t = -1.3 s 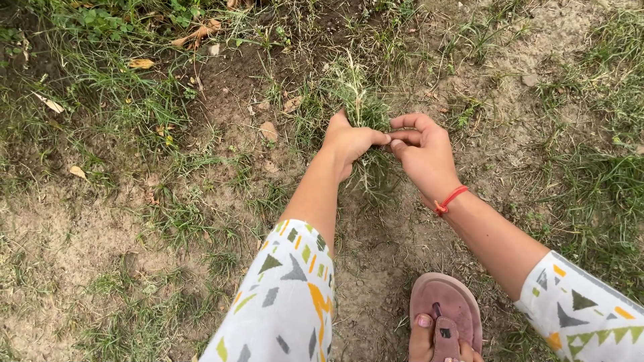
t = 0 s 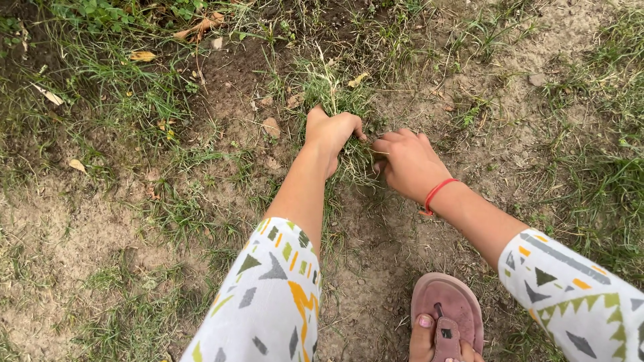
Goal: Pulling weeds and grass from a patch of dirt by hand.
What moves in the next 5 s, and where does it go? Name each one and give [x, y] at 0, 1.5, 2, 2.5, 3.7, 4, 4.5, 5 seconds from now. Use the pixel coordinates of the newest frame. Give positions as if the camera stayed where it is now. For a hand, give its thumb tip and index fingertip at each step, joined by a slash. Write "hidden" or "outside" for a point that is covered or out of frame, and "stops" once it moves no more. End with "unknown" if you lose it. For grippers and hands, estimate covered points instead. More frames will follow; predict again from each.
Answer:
bunch of pulled grass and weeds: [343, 115] [349, 112] [329, 117] [329, 121] [335, 117] [333, 118] [330, 120] [331, 114]
left hand: [359, 134]/[335, 114] [379, 118]/[357, 113] [349, 132]/[315, 117] [346, 144]/[306, 117] [356, 135]/[333, 118] [351, 135]/[329, 118] [348, 138]/[310, 116] [350, 130]/[331, 113]
right hand: [392, 167]/[378, 152] [383, 134]/[384, 106] [374, 158]/[368, 138] [379, 151]/[378, 152] [366, 139]/[369, 122] [381, 159]/[370, 142] [393, 162]/[386, 149] [392, 153]/[393, 153]

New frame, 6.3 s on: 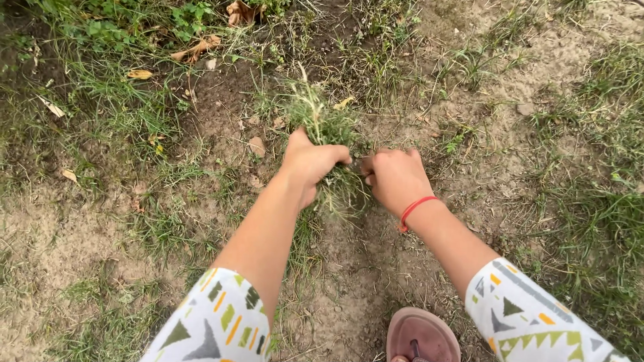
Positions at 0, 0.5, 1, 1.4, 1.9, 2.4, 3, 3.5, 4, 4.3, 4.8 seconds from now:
bunch of pulled grass and weeds: [326, 140] [351, 146] [374, 145] [379, 151] [364, 148] [350, 141] [348, 164] [338, 164] [336, 162] [337, 161] [332, 158]
left hand: [347, 159]/[331, 139] [374, 171]/[357, 146] [407, 157]/[370, 142] [409, 166]/[378, 148] [389, 165]/[372, 143] [374, 158]/[344, 133] [369, 183]/[328, 154] [356, 185]/[330, 157] [357, 182]/[332, 156] [358, 179]/[329, 153] [368, 169]/[325, 156]
right hand: [373, 180]/[368, 179] [396, 182]/[389, 180] [414, 170]/[406, 162] [414, 172]/[412, 153] [404, 173]/[403, 147] [385, 169]/[381, 155] [404, 171]/[401, 163] [407, 184]/[398, 176] [390, 195]/[387, 195] [406, 160]/[404, 160] [369, 168]/[363, 161]

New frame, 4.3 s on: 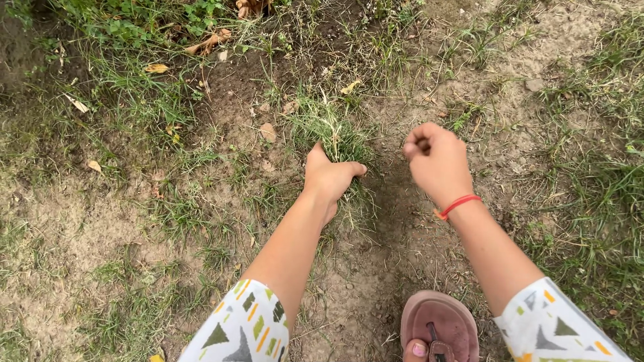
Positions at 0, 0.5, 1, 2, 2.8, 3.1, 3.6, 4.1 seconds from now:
bunch of pulled grass and weeds: [341, 152] [336, 148] [332, 147] [326, 142] [317, 133] [317, 132] [313, 141] [320, 135]
left hand: [363, 170]/[333, 143] [372, 159]/[329, 147] [360, 162]/[332, 145] [358, 138]/[323, 140] [345, 147]/[292, 141] [344, 145]/[316, 136] [338, 152]/[312, 141] [352, 136]/[332, 134]
right hand: [412, 148]/[410, 148] [374, 157]/[368, 151] [380, 176]/[385, 172] [356, 154]/[353, 154] [372, 202]/[369, 193] [370, 211]/[366, 211] [379, 157]/[389, 149] [354, 143]/[347, 141]

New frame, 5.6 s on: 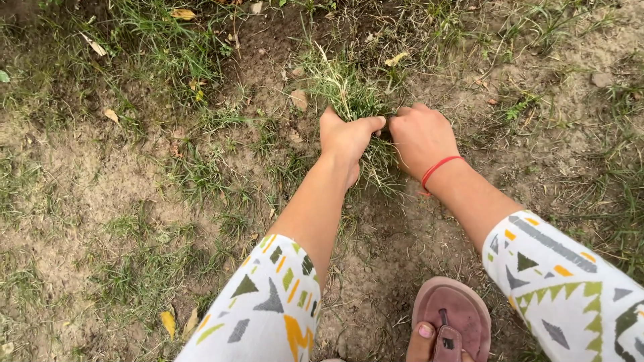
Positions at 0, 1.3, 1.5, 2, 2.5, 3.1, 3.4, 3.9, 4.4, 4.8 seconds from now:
bunch of pulled grass and weeds: [354, 111] [356, 112] [356, 109] [392, 96] [408, 102] [453, 109] [461, 111] [486, 114] [457, 112] [445, 112]
left hand: [380, 122]/[355, 112] [382, 125]/[329, 110] [385, 122]/[330, 109] [430, 107]/[393, 96] [440, 120]/[391, 109] [491, 142]/[435, 118] [492, 147]/[447, 121] [515, 147]/[476, 122] [484, 144]/[446, 121] [473, 145]/[433, 121]
right hand: [406, 139]/[403, 136] [410, 145]/[416, 138] [398, 129]/[395, 127] [432, 120]/[448, 96] [452, 145]/[461, 124] [470, 232]/[487, 199] [469, 240]/[473, 232] [471, 226]/[473, 219] [466, 222]/[471, 213] [465, 224]/[469, 213]

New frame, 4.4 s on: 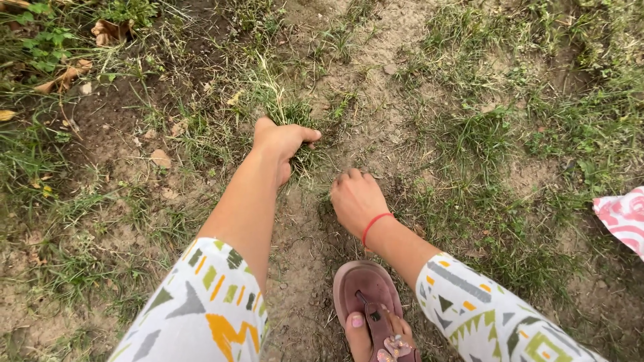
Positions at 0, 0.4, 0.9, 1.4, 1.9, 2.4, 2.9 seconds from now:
bunch of pulled grass and weeds: [289, 119] [282, 122] [273, 120] [282, 119] [283, 121] [281, 118] [270, 126]
left hand: [317, 134]/[287, 129] [312, 138]/[278, 132] [305, 134]/[273, 133] [311, 131]/[282, 128] [311, 134]/[278, 129] [314, 110]/[273, 130] [291, 128]/[262, 127]
right hand: [343, 200]/[345, 192] [342, 202]/[342, 192] [415, 144]/[408, 145] [422, 188]/[422, 181] [346, 130]/[341, 132] [317, 130]/[311, 123] [330, 136]/[321, 128]

